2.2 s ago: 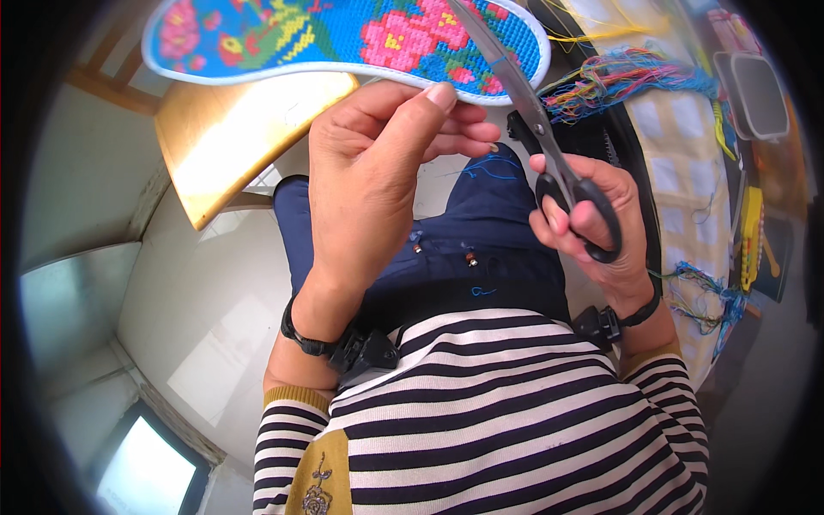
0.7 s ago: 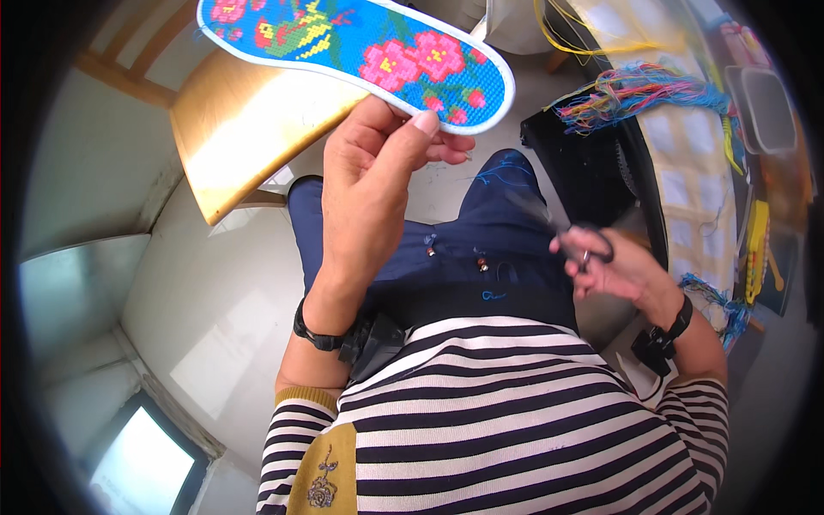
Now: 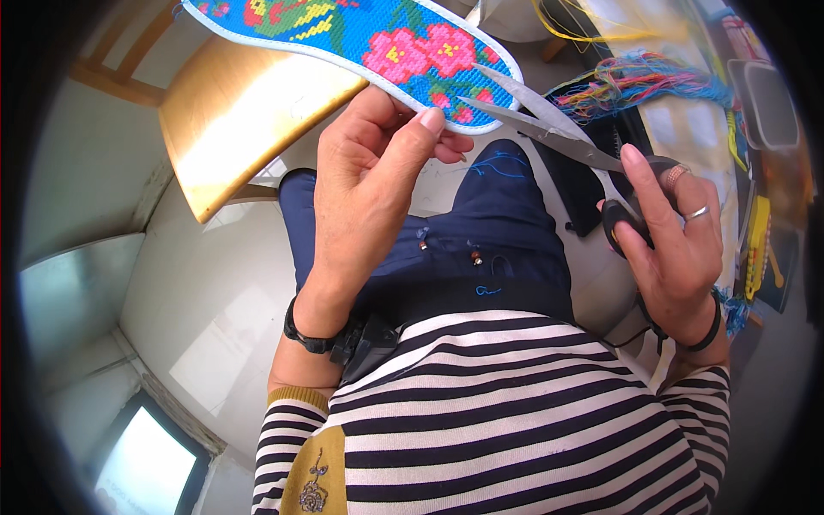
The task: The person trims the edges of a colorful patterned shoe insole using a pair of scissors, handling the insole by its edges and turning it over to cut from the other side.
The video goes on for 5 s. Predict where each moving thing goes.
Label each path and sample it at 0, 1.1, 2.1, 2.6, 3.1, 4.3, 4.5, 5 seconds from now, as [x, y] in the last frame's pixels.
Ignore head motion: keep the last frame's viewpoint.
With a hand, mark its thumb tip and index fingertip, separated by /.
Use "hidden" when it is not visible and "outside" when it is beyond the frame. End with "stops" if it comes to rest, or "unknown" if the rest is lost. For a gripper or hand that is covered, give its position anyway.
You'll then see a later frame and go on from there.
blue embroidered insole with white back: [354, 36] [375, 32] [401, 27] [403, 27] [378, 21] [372, 27] stops
right hand: [632, 227]/[630, 158] [642, 229]/[632, 160] [661, 221]/[644, 160] [630, 222]/[619, 154] [644, 225]/[632, 157] [643, 219]/[636, 155] [643, 219]/[636, 152] [652, 234]/[639, 168]

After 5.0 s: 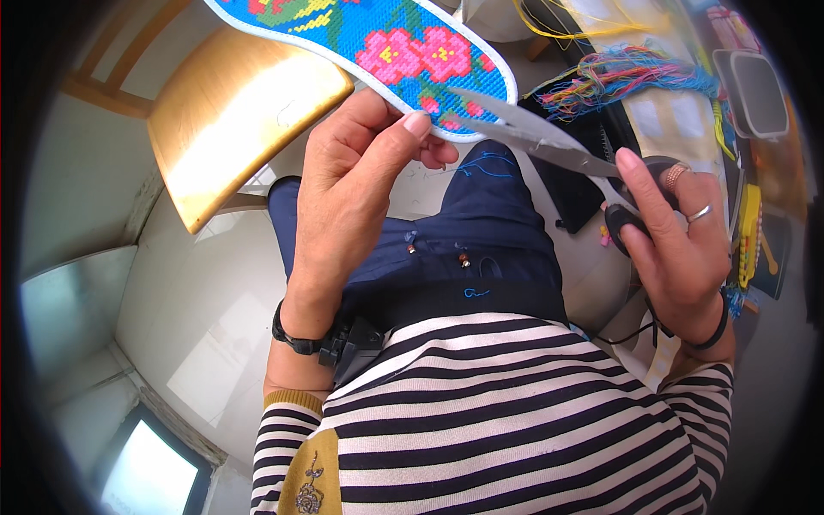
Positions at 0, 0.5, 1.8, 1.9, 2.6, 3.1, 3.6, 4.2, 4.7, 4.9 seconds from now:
blue embroidered insole with white back: [354, 33] [343, 41] [295, 64] [295, 64] [293, 65] [288, 68] [269, 89] [274, 80] [272, 81] [263, 77]
black-handled scissors: [590, 162] [586, 151] [555, 149] [556, 149] [549, 149] [545, 149] [535, 155] [550, 149] [553, 148] [559, 150]
left hand: [419, 115]/[440, 110] [424, 118]/[438, 118] [402, 98]/[420, 96] [404, 98]/[422, 97] [411, 98]/[426, 94] [409, 99]/[425, 94] [401, 98]/[418, 87] stops
right hand: [639, 227]/[622, 162] [637, 217]/[624, 154] [598, 214]/[594, 153] [597, 214]/[592, 152] [592, 221]/[587, 154] [592, 220]/[586, 155] [582, 207]/[573, 160] [589, 218]/[588, 156] [598, 221]/[597, 157] [605, 216]/[603, 155]

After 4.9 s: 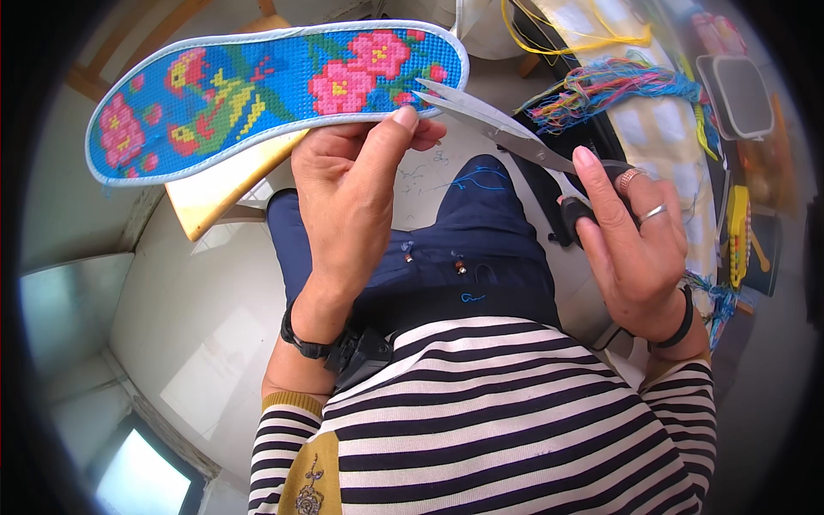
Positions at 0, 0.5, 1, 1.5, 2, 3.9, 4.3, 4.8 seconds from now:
blue embroidered insole with white back: [281, 85] [277, 84] [302, 80] [300, 78] [303, 76] [343, 133] [296, 128] [300, 122]
black-handled scissors: [545, 156] [533, 156] [536, 155] [540, 155] [544, 155] [501, 83] [508, 132] [502, 152]
left hand: [403, 113]/[419, 103] [402, 118]/[417, 107] [391, 110]/[414, 105] [400, 111]/[421, 111] [406, 110]/[425, 108] [428, 149]/[445, 145] [363, 113]/[371, 100] [371, 106]/[379, 94]
right hand: [590, 216]/[584, 157] [587, 209]/[573, 160] [572, 221]/[568, 158] [589, 210]/[578, 156] [589, 220]/[586, 158] [481, 110]/[489, 51] [542, 197]/[535, 137] [545, 210]/[533, 152]

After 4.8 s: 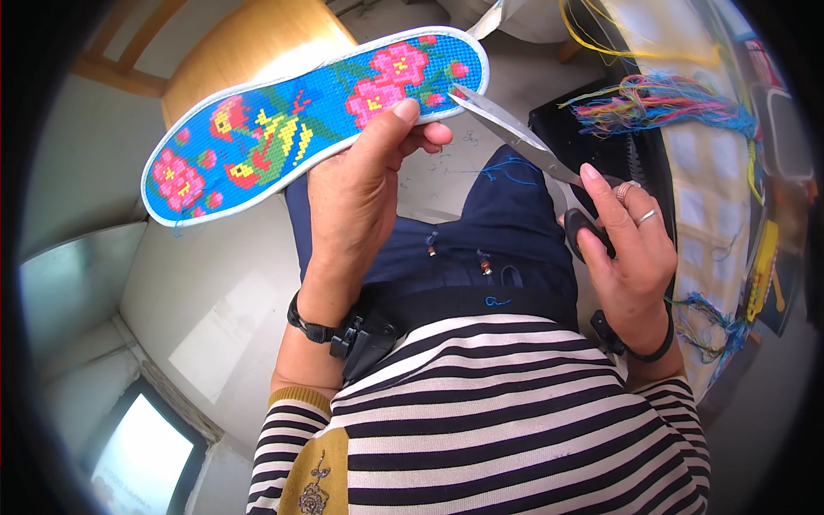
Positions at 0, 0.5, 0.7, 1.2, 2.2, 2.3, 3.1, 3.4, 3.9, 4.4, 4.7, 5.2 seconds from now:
blue embroidered insole with white back: [315, 116] [369, 227] [382, 236] [370, 209] [303, 144] [303, 144] [304, 143] [303, 147] [307, 140] [303, 144] [300, 148] [297, 152]
black-handled scissors: [550, 162] [610, 98] [564, 79] [578, 81] [551, 184] [552, 184] [553, 183] [551, 181] [524, 166] [543, 173] stops
left hand: [405, 101]/[414, 84] [427, 202]/[430, 134] [461, 232]/[449, 172] [472, 284]/[456, 117] [412, 118]/[389, 63] [412, 118]/[390, 63] [412, 116]/[385, 58] [415, 119]/[387, 57] [402, 101]/[373, 48] [408, 102]/[374, 48] [416, 104]/[374, 45] [414, 107]/[373, 46]
right hand: [586, 231]/[586, 173] [597, 177]/[607, 116] [532, 160]/[549, 81] [530, 152]/[561, 68] [566, 255]/[588, 191] [567, 254]/[588, 190] [576, 252]/[591, 188] [571, 257]/[589, 189] [541, 240]/[563, 178] [562, 246]/[583, 184] [572, 244]/[588, 184] [563, 242]/[582, 182]

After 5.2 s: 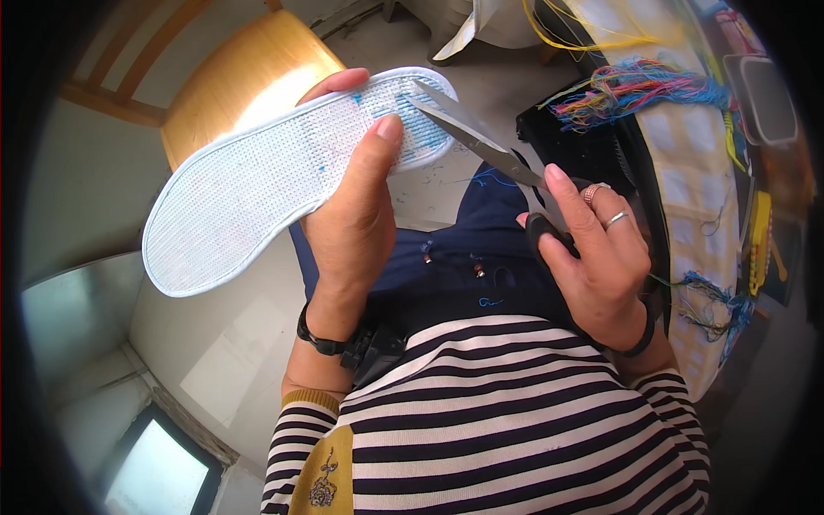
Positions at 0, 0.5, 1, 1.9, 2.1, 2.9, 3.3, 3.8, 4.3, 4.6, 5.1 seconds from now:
blue embroidered insole with white back: [296, 167] [289, 171] [330, 165] [283, 186] [289, 178] [276, 197] [280, 180] [272, 190] [281, 183] [284, 180] [272, 188]
black-handled scissors: [518, 167] [502, 165] [505, 160] [518, 174] [513, 171] [506, 166] [492, 164] [504, 171] [506, 165] [507, 164] [517, 169]
left hand: [392, 120]/[354, 71] [377, 120]/[341, 74] [408, 136]/[374, 88] [385, 131]/[332, 76] [380, 129]/[336, 75] [381, 129]/[329, 80] [363, 121]/[326, 79] [369, 129]/[319, 76] [377, 129]/[330, 76] [377, 129]/[334, 78] [373, 131]/[326, 76]
right hand: [547, 233]/[553, 171] [537, 231]/[539, 170] [537, 221]/[542, 165] [552, 234]/[558, 180] [546, 235]/[553, 176] [545, 227]/[543, 172] [532, 222]/[530, 168] [546, 229]/[546, 172] [547, 224]/[547, 170] [544, 222]/[546, 168] [547, 226]/[558, 174]

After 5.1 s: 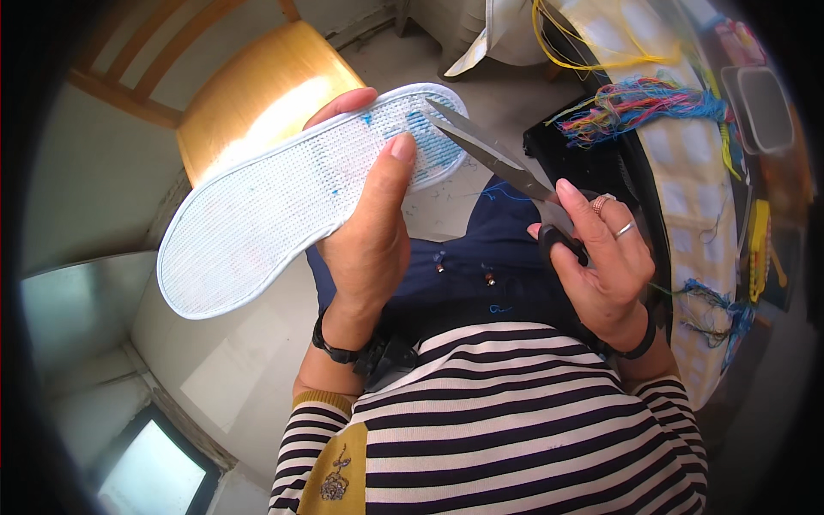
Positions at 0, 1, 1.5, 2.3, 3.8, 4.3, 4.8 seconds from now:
black-handled scissors: [528, 182] [512, 181] [527, 179] [543, 176] [539, 176] [553, 158] [548, 175]
left hand: [407, 142]/[362, 89] [404, 138]/[356, 89] [425, 140]/[375, 87] [422, 142]/[375, 87] stops
right hand: [555, 234]/[565, 185] [546, 234]/[550, 184] [563, 234]/[569, 181] [570, 227]/[582, 181] [588, 216]/[580, 178] [568, 217]/[580, 164] [583, 232]/[587, 173]

